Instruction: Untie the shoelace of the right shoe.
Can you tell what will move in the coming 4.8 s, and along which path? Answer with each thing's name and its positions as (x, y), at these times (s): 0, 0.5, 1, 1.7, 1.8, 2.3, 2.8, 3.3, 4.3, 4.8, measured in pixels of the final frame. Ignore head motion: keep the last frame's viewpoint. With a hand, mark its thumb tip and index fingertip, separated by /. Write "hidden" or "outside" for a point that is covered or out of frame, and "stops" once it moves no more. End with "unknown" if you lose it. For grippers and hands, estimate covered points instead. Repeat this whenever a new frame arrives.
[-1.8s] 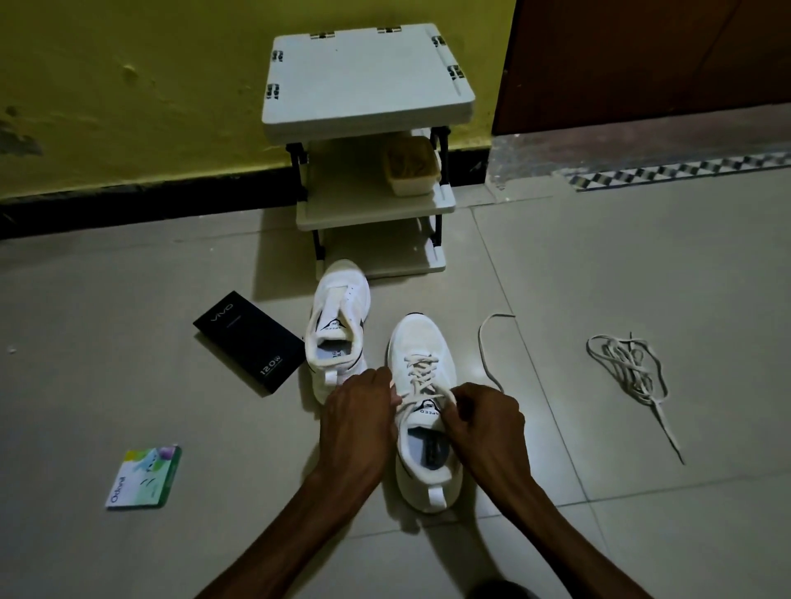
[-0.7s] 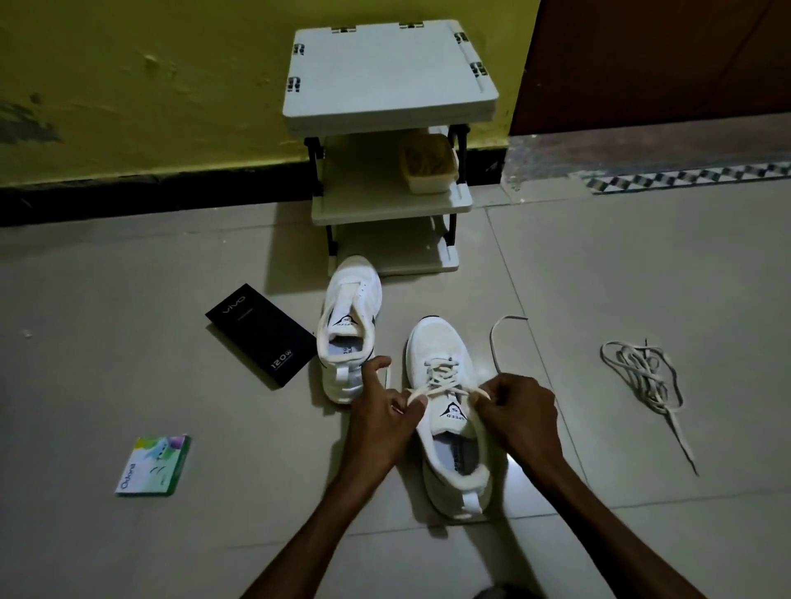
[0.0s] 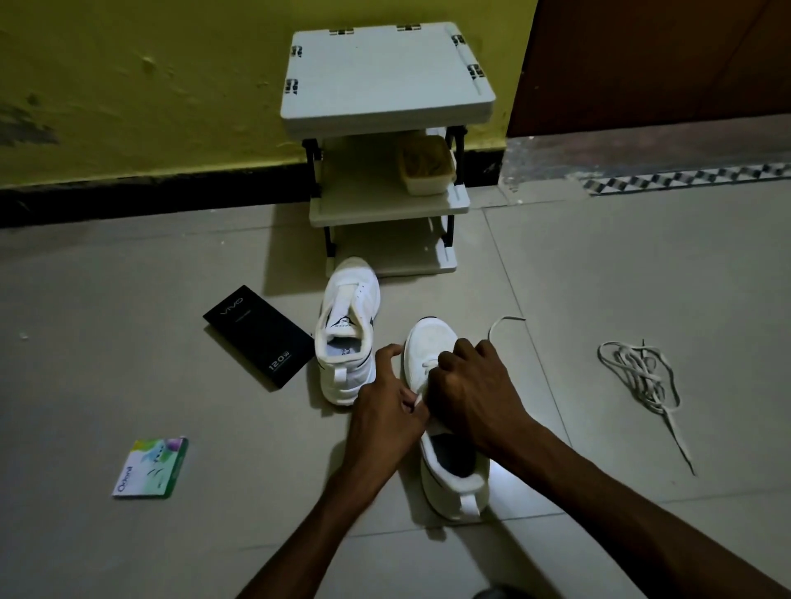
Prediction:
white shoelace: (433, 374) (446, 376) (474, 373) (470, 367) (475, 362) (434, 373) (478, 375) (457, 378) (439, 381) (427, 376)
left hand: (430, 397)/(403, 343) (429, 404)/(407, 343) (430, 402)/(409, 339) (430, 406)/(412, 343) (431, 406)/(417, 343) (436, 400)/(412, 342) (442, 395)/(446, 367) (437, 364)/(447, 367) (428, 322)/(442, 346) (403, 349)/(401, 332)
right hand: (446, 407)/(454, 401) (451, 375)/(451, 363) (494, 329)/(500, 331) (497, 327)/(498, 330) (515, 312)/(516, 316) (441, 402)/(443, 392) (476, 360)/(492, 354) (469, 396)/(491, 423) (452, 405)/(475, 427) (456, 404)/(474, 424)

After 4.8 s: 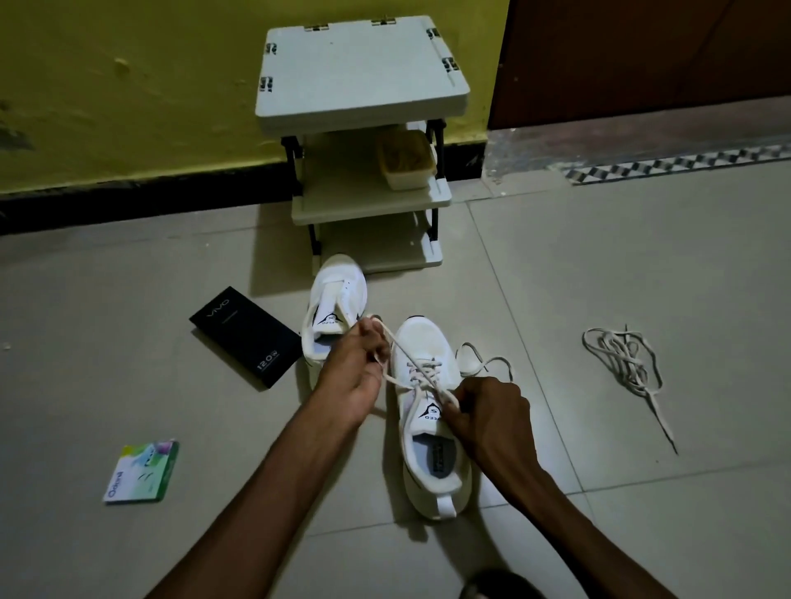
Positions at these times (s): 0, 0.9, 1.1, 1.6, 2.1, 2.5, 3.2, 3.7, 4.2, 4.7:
white shoelace: (413, 369) (414, 371) (419, 369) (426, 372) (411, 368) (432, 372) (422, 375) (438, 359) (463, 351) (443, 364)
left hand: (388, 343)/(385, 326) (396, 345)/(379, 332) (410, 365)/(385, 350) (401, 403)/(375, 381) (416, 394)/(392, 357) (413, 397)/(390, 358) (415, 397)/(392, 359) (413, 399)/(393, 359) (413, 398)/(402, 366) (431, 383)/(436, 373)
right hand: (442, 396)/(460, 414) (433, 392)/(453, 402) (430, 388)/(449, 400) (462, 396)/(468, 411) (434, 401)/(439, 398) (452, 376)/(453, 350) (431, 379)/(424, 363) (459, 321)/(473, 333) (501, 277)/(495, 279) (438, 400)/(455, 399)

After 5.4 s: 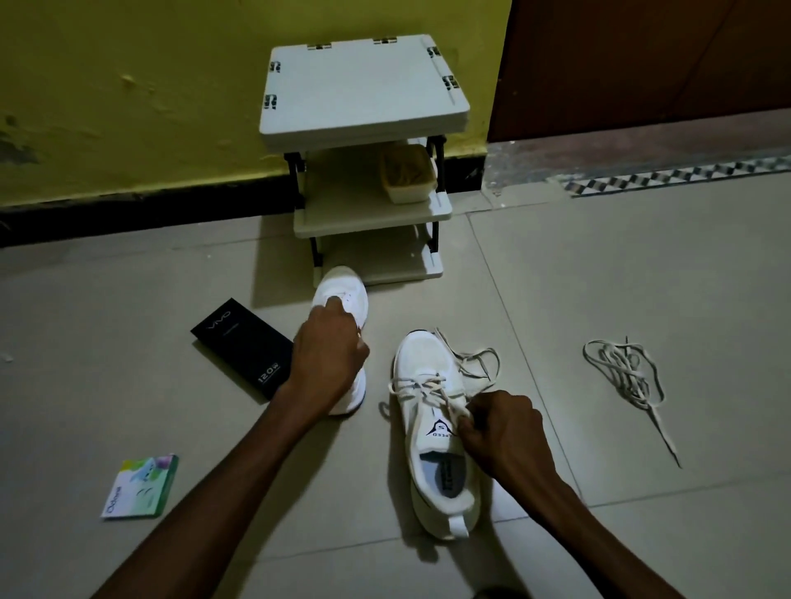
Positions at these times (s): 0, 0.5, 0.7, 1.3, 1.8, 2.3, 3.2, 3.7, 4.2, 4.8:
white shoelace: (424, 384) (441, 380) (410, 370) (442, 383) (413, 389) (431, 382) (436, 379) (418, 387) (427, 379) (438, 366)
left hand: (353, 330)/(342, 318) (419, 367)/(415, 359) (350, 312)/(352, 321) (428, 367)/(424, 367) (333, 289)/(342, 291) (421, 398)/(404, 353) (416, 399)/(395, 368) (416, 402)/(395, 372) (419, 396)/(394, 371) (414, 402)/(392, 374)
right hand: (459, 412)/(475, 430) (453, 411)/(472, 430) (456, 411)/(472, 427) (456, 411)/(470, 427) (460, 413)/(474, 429) (441, 406)/(453, 405) (477, 362)/(483, 361) (429, 403)/(436, 399) (433, 343)/(428, 356) (456, 330)/(456, 330)

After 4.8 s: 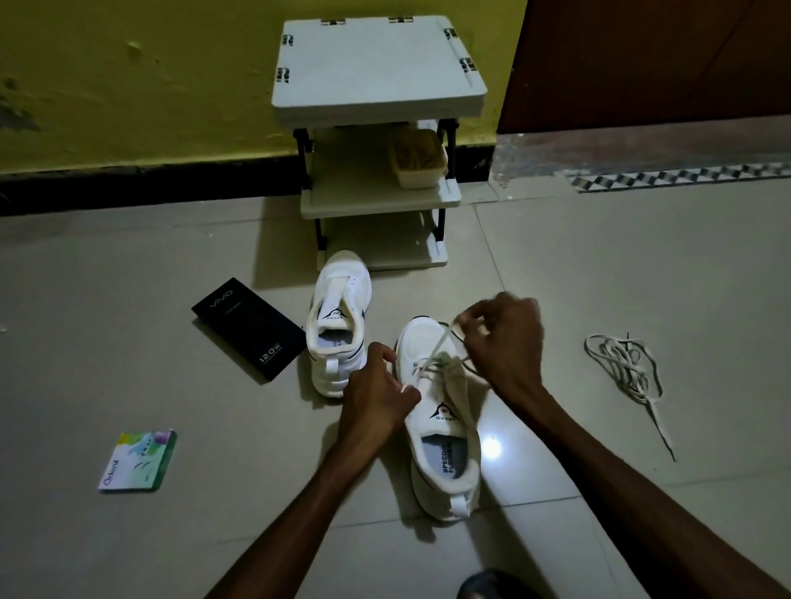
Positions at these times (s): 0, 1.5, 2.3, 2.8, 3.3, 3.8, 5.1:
white shoelace: (442, 352) (463, 341) (465, 349) (442, 343) (466, 362) (467, 365) (426, 346)
left hand: (417, 387)/(396, 358) (442, 378)/(439, 363) (452, 352)/(449, 366) (406, 265)/(415, 278) (449, 366)/(450, 370) (450, 364)/(446, 354) (419, 387)/(419, 370)
right hand: (463, 316)/(463, 317) (442, 393)/(460, 389) (462, 396)/(471, 403) (459, 397)/(469, 400) (457, 398)/(467, 400) (458, 400)/(468, 402) (444, 357)/(438, 351)

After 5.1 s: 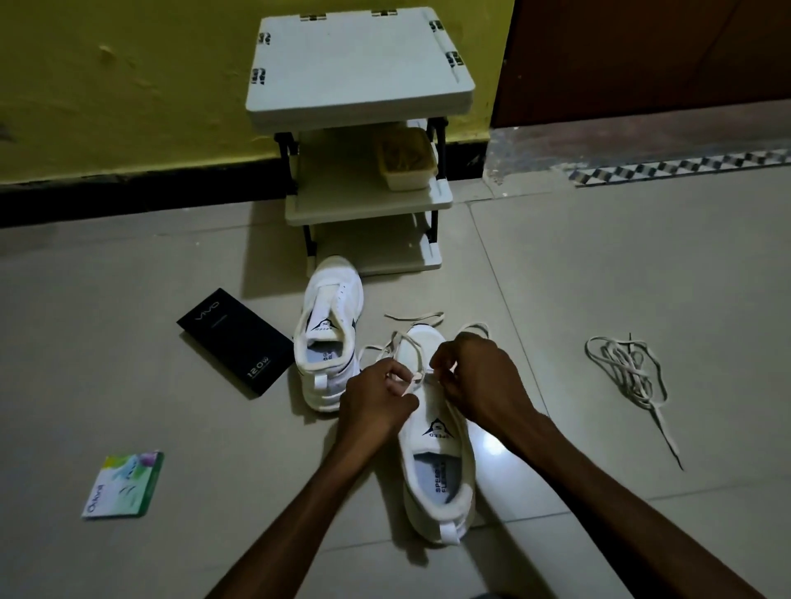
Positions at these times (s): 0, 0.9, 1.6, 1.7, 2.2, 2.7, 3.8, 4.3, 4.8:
white shoelace: (418, 358) (396, 346) (404, 354) (401, 353) (413, 364) (400, 357) (387, 353) (394, 326) (414, 337)
left hand: (412, 401)/(412, 383) (408, 399)/(392, 371) (410, 407)/(391, 378) (415, 403)/(391, 376) (415, 405)/(398, 382) (415, 395)/(398, 365) (407, 400)/(382, 360) (406, 396)/(362, 354) (407, 396)/(377, 327)
right hand: (437, 370)/(431, 362) (415, 380)/(414, 362) (421, 377)/(416, 371) (412, 386)/(409, 373) (448, 361)/(448, 352) (420, 383)/(404, 377) (385, 381)/(400, 371) (385, 273)/(385, 294) (392, 375)/(408, 375)

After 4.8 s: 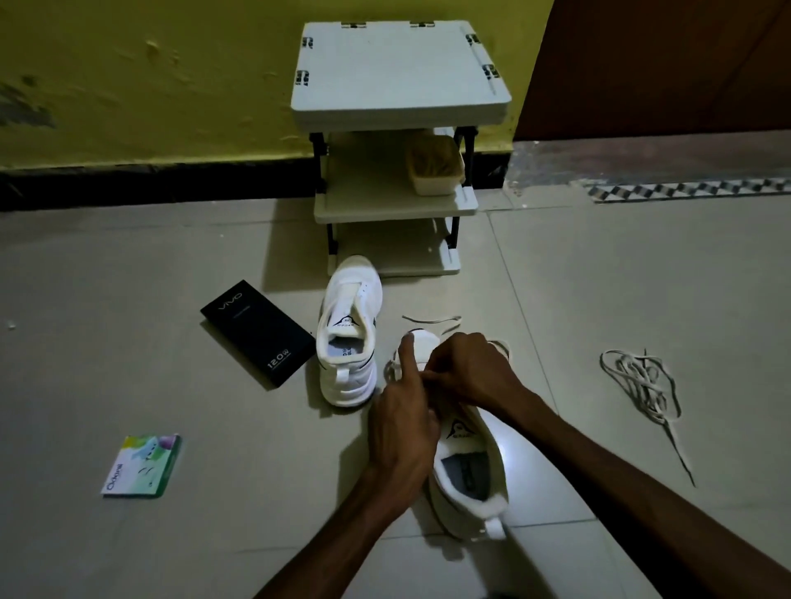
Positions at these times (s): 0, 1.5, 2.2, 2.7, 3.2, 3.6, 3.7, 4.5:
white sneaker: (459, 436) (449, 467) (445, 455) stops
white shoelace: (436, 338) (455, 359) (429, 372) (432, 302) (480, 341) (484, 350) (486, 348) (487, 356)
left hand: (427, 395)/(401, 326) (435, 423)/(403, 362) (427, 417)/(398, 355) (432, 414)/(399, 345) (428, 411)/(414, 378) (445, 399)/(448, 378) (446, 400)/(451, 385) (451, 388)/(449, 376)
right hand: (413, 374)/(428, 375) (464, 289)/(452, 282) (408, 381)/(442, 390) (437, 235)/(438, 247) (497, 287)/(492, 298) (451, 395)/(478, 404) (441, 412)/(469, 416) (468, 413)/(475, 422)

